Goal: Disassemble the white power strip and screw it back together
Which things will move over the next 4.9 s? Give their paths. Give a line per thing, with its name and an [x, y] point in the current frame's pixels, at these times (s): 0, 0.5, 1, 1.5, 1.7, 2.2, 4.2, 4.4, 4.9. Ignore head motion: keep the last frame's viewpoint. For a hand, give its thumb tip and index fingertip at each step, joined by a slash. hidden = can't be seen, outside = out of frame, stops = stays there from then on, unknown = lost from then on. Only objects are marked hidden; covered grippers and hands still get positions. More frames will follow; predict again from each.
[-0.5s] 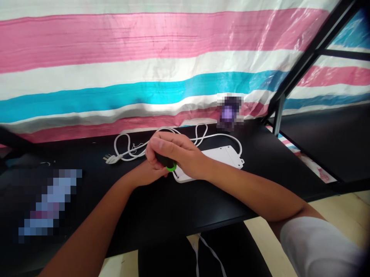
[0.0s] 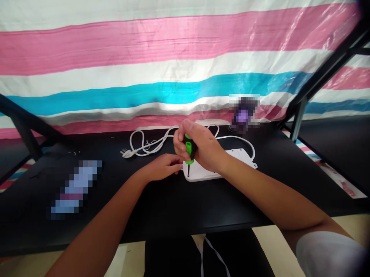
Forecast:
white power strip: [219, 165] [218, 166] [219, 166] [219, 166] [219, 165] [219, 166] [203, 165] [199, 166] [198, 166]
green and black screwdriver: [189, 153] [190, 159] [191, 150] [188, 156] [189, 153] [197, 148] [257, 135] [239, 137] [217, 152]
left hand: [185, 167]/[177, 173] [185, 167]/[178, 173] [185, 167]/[178, 173] [185, 167]/[177, 173] [185, 166]/[178, 173] [185, 167]/[179, 172] [170, 163]/[166, 165] [166, 162]/[163, 164] [166, 162]/[164, 164]
right hand: [184, 119]/[183, 143] [178, 130]/[185, 148] [191, 115]/[184, 142] [181, 133]/[181, 144] [190, 116]/[177, 146] [201, 106]/[190, 139] [274, 115]/[266, 125] [251, 117]/[249, 126] [219, 153]/[219, 148]

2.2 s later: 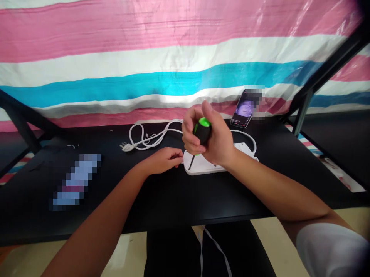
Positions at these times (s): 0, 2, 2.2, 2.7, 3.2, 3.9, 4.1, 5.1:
white power strip: [220, 159] [203, 159] [199, 160] stops
green and black screwdriver: [199, 138] [260, 129] [242, 131] [220, 146] stops
left hand: [185, 160]/[180, 165] [170, 156]/[166, 159] [166, 155]/[163, 158] [166, 155]/[164, 157] [166, 154]/[164, 157] [165, 153]/[163, 155] [166, 153]/[164, 155] [176, 169]/[178, 144]
right hand: [204, 93]/[192, 130] [278, 107]/[269, 118] [254, 110]/[251, 120] [221, 146]/[221, 142] [224, 179]/[218, 152] [226, 175]/[222, 152] [226, 174]/[222, 152] [226, 174]/[219, 148]

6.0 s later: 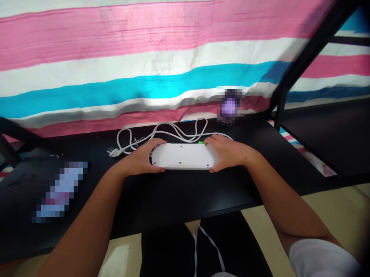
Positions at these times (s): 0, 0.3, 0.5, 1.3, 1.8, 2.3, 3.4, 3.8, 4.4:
left hand: [164, 170]/[166, 143] [165, 170]/[166, 145] [164, 170]/[166, 145] [164, 169]/[166, 145] [164, 170]/[167, 145] [165, 170]/[166, 146] [165, 171]/[167, 147] [165, 173]/[168, 148] [168, 176]/[173, 150]
right hand: [212, 171]/[204, 147] [212, 171]/[204, 148] [212, 171]/[204, 149] [211, 169]/[203, 147] [210, 170]/[201, 147] [211, 169]/[202, 146] [208, 169]/[198, 146] [206, 171]/[196, 147] [198, 175]/[189, 151]

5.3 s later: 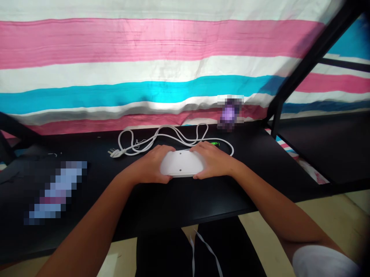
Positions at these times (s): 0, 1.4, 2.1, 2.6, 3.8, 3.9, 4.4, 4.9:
left hand: [168, 178]/[175, 152] [170, 178]/[176, 154] [170, 179]/[176, 152] [169, 178]/[174, 151] [166, 176]/[169, 148] [165, 175]/[168, 148] stops
right hand: [196, 178]/[190, 154] [224, 127]/[225, 125] [194, 180]/[187, 155] [193, 180]/[187, 154] [193, 179]/[188, 152] [196, 179]/[189, 151] [206, 173]/[197, 149] [211, 172]/[202, 149]

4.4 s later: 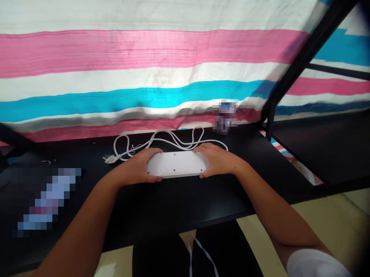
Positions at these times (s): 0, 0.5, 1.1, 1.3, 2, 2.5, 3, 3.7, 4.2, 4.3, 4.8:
white power strip: [179, 164] [179, 164] [174, 167] [168, 170] [166, 172] [172, 178] [178, 182] stops
green and black screwdriver: [200, 150] [200, 150] [200, 150] [200, 150] [201, 143] [228, 132] [223, 138] [220, 141] stops
left hand: [159, 178]/[162, 152] [160, 178]/[161, 152] [166, 181]/[169, 154] [171, 185]/[175, 158] [171, 187]/[177, 162] [177, 194]/[185, 167] [181, 199]/[190, 172] stops
right hand: [201, 177]/[192, 153] [206, 176]/[197, 153] [201, 180]/[191, 154] [194, 185]/[185, 158] [208, 146]/[209, 141] [252, 110]/[228, 119] [245, 113]/[226, 131] [235, 127]/[222, 130] [231, 122]/[217, 130] [238, 119]/[218, 130] [228, 130]/[219, 131]

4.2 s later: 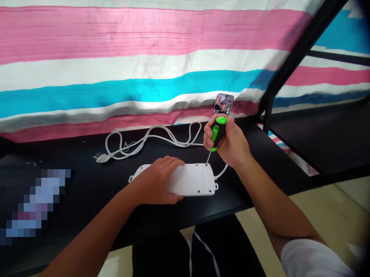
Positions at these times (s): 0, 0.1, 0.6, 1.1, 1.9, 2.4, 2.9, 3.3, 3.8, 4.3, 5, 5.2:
green and black screwdriver: [216, 138] [218, 137] [216, 138] [213, 140] [215, 139] [217, 139] [217, 137] [216, 138] [214, 139] [220, 137] [225, 143] [222, 147]
right hand: [230, 114]/[215, 124] [238, 110]/[215, 124] [226, 123]/[216, 124] [225, 120]/[208, 129] [228, 118]/[209, 128] [238, 115]/[212, 126] [230, 119]/[215, 122] [230, 123]/[218, 125] [221, 124]/[212, 127] [236, 115]/[220, 123] [243, 112]/[224, 128] [236, 120]/[219, 135]

